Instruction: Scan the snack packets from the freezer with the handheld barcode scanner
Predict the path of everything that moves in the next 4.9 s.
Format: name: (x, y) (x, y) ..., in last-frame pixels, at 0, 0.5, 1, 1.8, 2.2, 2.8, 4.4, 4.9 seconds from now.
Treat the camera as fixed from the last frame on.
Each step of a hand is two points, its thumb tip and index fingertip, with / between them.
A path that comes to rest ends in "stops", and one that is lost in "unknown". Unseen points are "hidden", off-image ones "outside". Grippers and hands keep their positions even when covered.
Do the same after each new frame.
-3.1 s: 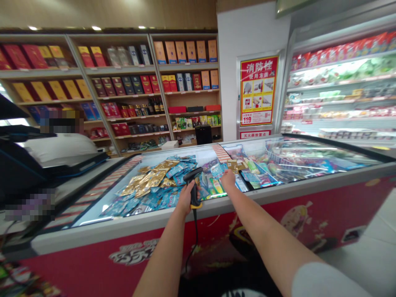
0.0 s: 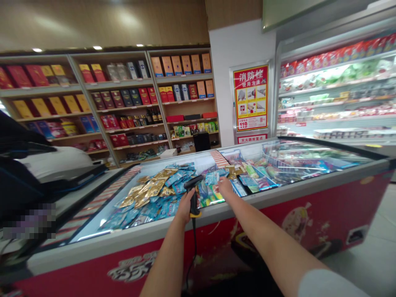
blue snack packet: (213, 178) (214, 176) (224, 174) hidden hidden hidden hidden hidden
pile of blue and gold snack packets: (153, 196) (153, 196) (153, 196) (153, 196) (153, 196) (153, 196) (161, 194) (163, 185)
right hand: (218, 182)/(217, 179) (218, 181)/(218, 178) (227, 179)/(227, 176) (232, 168)/(234, 169) (215, 176)/(224, 166) (215, 172)/(221, 163) (184, 212)/(180, 188) (188, 193)/(184, 176)

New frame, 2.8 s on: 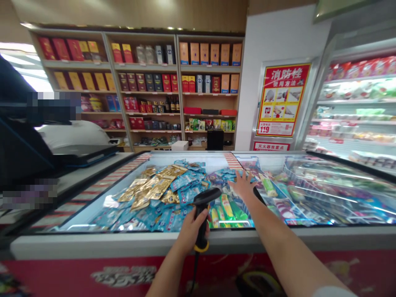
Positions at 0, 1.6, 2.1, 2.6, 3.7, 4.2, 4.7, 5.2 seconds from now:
black and yellow barcode scanner: (202, 214) hidden hidden (160, 186) (200, 200) (213, 179) (213, 183) (213, 183)
blue snack packet: hidden hidden hidden hidden (211, 176) (222, 173) stops
pile of blue and gold snack packets: (158, 196) (165, 196) (169, 185) (172, 184) (160, 189) stops
right hand: (229, 180)/(237, 171) (186, 224)/(187, 193) (195, 199)/(193, 177) (198, 193)/(202, 171) (215, 176)/(214, 175) (225, 174)/(222, 172) (227, 174)/(225, 174) (228, 174)/(225, 174)

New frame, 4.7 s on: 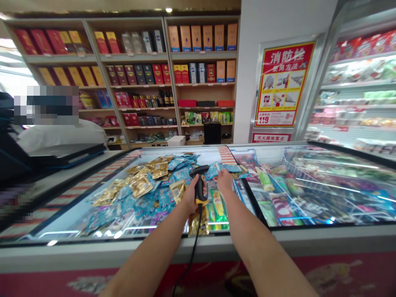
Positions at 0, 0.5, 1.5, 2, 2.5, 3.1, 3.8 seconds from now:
black and yellow barcode scanner: (199, 182) (200, 183) (181, 171) (180, 173) (181, 173) (182, 173) (183, 177)
blue snack packet: (213, 171) (213, 172) (210, 169) (210, 169) (218, 166) stops
gold snack packet: (199, 222) (199, 222) (199, 222) (199, 222) (199, 222) (201, 201) (206, 168)
left hand: (200, 175)/(204, 181) (200, 175)/(204, 183) (180, 166)/(186, 168) (180, 168)/(186, 169) (181, 168)/(188, 169) (181, 168)/(188, 169) (183, 168)/(191, 172)
right hand: (217, 170)/(216, 171) (219, 171)/(216, 171) (204, 178)/(202, 178) (204, 177)/(202, 177) (210, 173)/(214, 170) (201, 189)/(204, 188) (209, 172)/(209, 168)

